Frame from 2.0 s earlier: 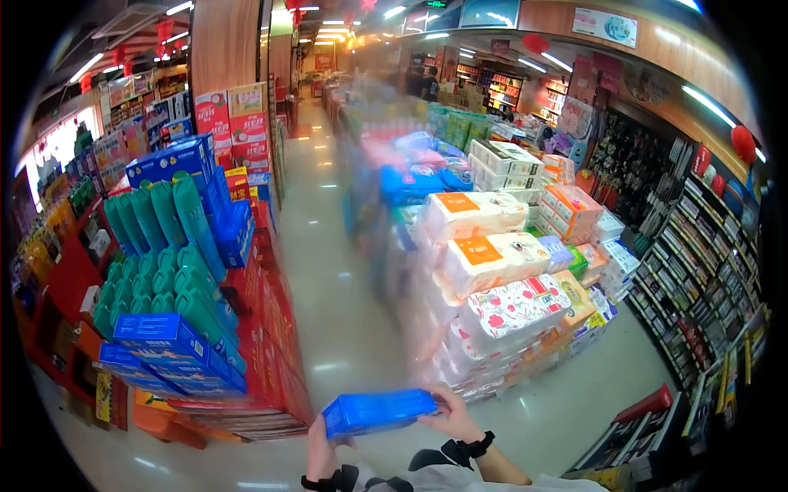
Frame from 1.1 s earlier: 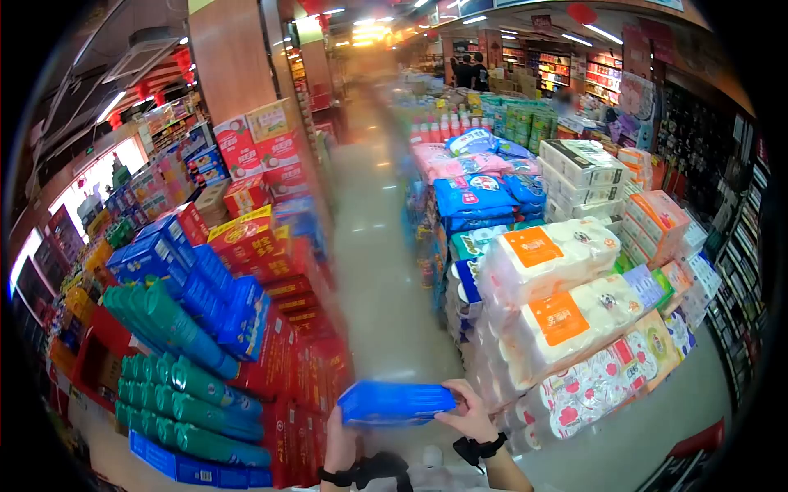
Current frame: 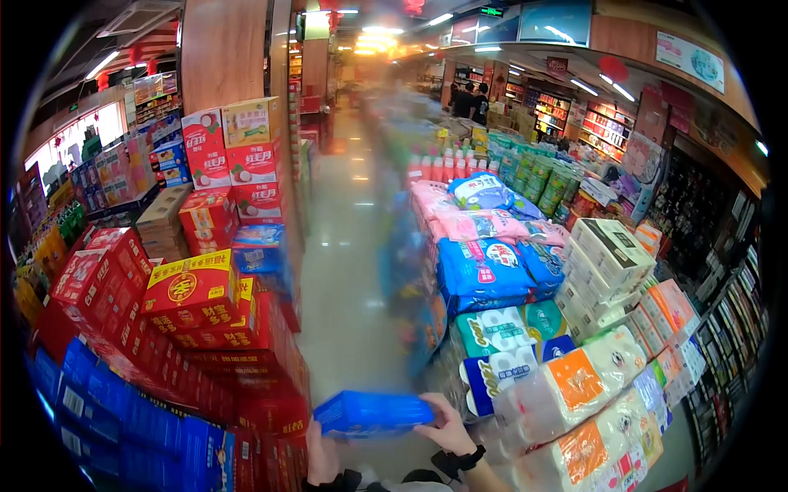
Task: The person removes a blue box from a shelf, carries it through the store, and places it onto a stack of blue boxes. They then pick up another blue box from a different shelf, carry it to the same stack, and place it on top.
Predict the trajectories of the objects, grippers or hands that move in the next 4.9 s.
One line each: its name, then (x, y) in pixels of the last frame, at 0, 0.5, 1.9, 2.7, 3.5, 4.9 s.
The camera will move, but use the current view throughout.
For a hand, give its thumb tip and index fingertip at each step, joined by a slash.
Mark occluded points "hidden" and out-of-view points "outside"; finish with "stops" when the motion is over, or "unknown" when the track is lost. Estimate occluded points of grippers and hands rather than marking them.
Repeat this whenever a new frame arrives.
blue mosquito repellent box: (373, 413) (338, 367) (146, 307) (95, 315) (75, 355) (89, 360)
left hand: (308, 419)/(333, 409) (286, 379)/(304, 370) (131, 322)/(132, 325) (105, 328)/(99, 336) (117, 349)/(108, 352) (170, 338)/(170, 335)
right hand: (415, 430)/(420, 399) (379, 361)/(378, 332) (171, 285)/(163, 266) (106, 286)/(100, 268) (84, 320)/(71, 311) (121, 286)/(112, 283)

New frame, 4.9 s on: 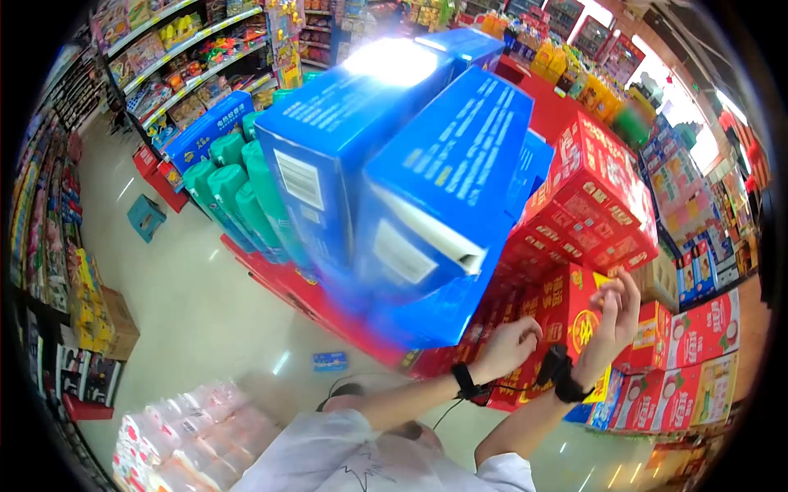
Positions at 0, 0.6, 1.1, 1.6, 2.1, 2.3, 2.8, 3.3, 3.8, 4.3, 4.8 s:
blue mosquito repellent box: (329, 362) (329, 362) (329, 362) (329, 362) (329, 362) (329, 362) (329, 362) (329, 362) (331, 361) (314, 386) (241, 423)
left hand: (532, 335)/(536, 334) (453, 425)/(455, 426) (449, 458)/(447, 460) (337, 467)/(337, 467) (265, 362)/(263, 362) (266, 347)/(264, 347) (294, 339)/(290, 337) (315, 347)/(314, 344) (313, 357)/(314, 357) (300, 370)/(311, 370) (240, 396)/(253, 405)
right hand: (613, 292)/(619, 271) outside outside outside (268, 436)/(270, 435) (263, 416)/(265, 414) (276, 388)/(276, 388) (297, 377)/(298, 380) (318, 364)/(320, 370) (297, 380)/(295, 383) (227, 398)/(238, 409)

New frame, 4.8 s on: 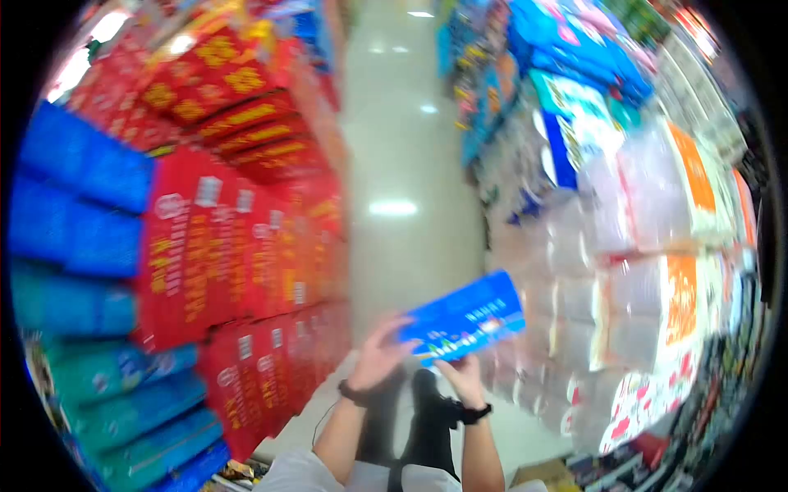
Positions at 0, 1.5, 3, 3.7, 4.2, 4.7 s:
blue mosquito repellent box: (462, 320) hidden hidden hidden (77, 431) (77, 429)
left hand: (414, 344)/(411, 319) outside unknown

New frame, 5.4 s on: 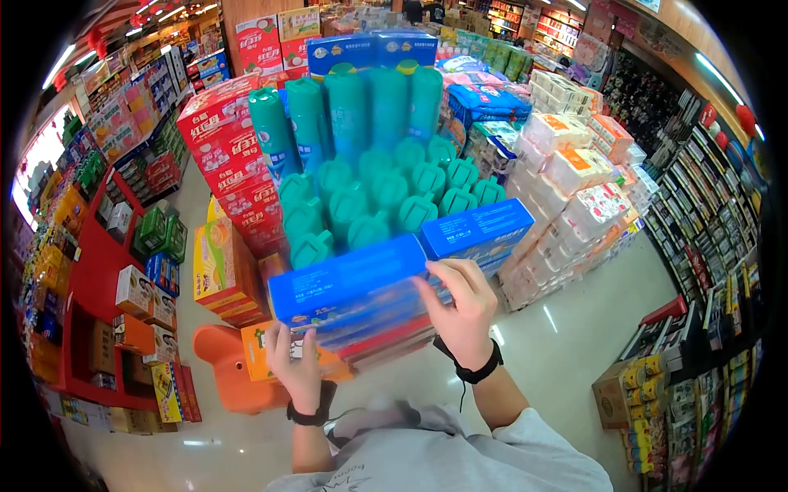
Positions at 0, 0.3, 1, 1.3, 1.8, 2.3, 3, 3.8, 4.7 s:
left hand: (311, 332)/(293, 321) (322, 337)/(291, 321) (318, 340)/(290, 325) (317, 340)/(291, 327) (317, 338)/(294, 326) (319, 337)/(294, 327) (321, 341)/(293, 330) (340, 327)/(299, 314) (342, 327)/(292, 318)
right hand: (422, 278)/(433, 263) (425, 279)/(434, 263) (520, 256)/(526, 246) (545, 215)/(549, 205) (531, 216)/(532, 209) (529, 217)/(529, 211) (529, 225)/(528, 215) (525, 223)/(517, 213) (525, 224)/(516, 212)

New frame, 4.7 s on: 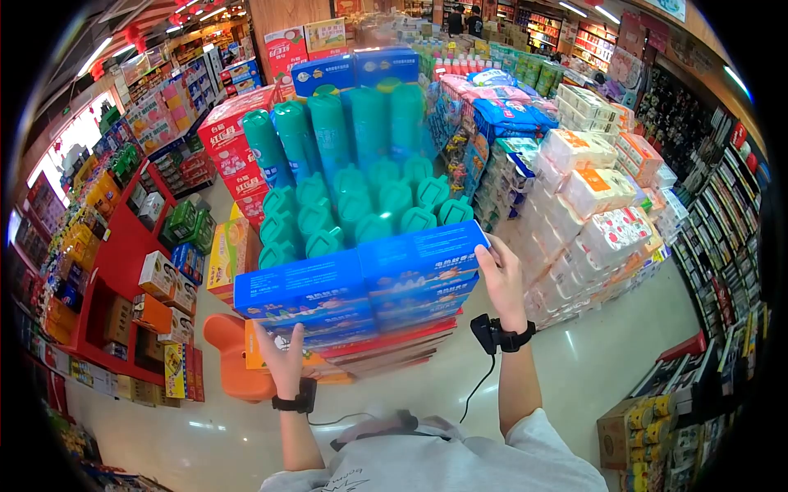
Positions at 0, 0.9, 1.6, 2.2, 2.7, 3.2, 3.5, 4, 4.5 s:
left hand: (298, 327)/(259, 312) (296, 331)/(249, 310) (310, 351)/(295, 338) (308, 349)/(299, 345) (296, 344)/(288, 338) stops
right hand: (479, 248)/(477, 235) (487, 261)/(504, 241) (376, 342)/(384, 346) (376, 337)/(383, 341) (378, 337)/(384, 340) (371, 331)/(376, 324) (373, 330)/(377, 322) (373, 329)/(378, 325) (375, 329)/(380, 328)

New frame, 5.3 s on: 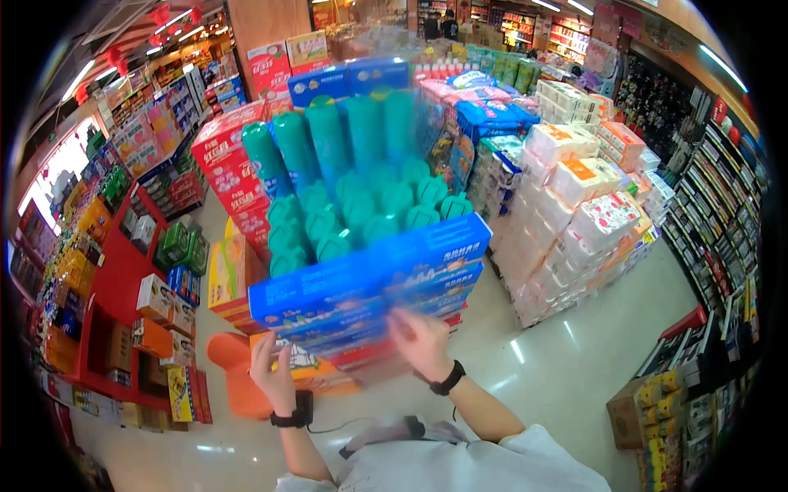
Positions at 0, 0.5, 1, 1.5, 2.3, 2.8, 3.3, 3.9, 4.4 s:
left hand: (286, 350)/(273, 334) (285, 341)/(274, 331) (280, 337)/(274, 331) (280, 336)/(276, 331) (280, 339)/(274, 334) (290, 339)/(274, 331) stops
right hand: (392, 320)/(396, 309) (389, 316)/(391, 306) (387, 314)/(388, 305) (387, 315)/(390, 305) (398, 316)/(401, 307) (409, 316)/(411, 308) (384, 313)/(390, 314) stops

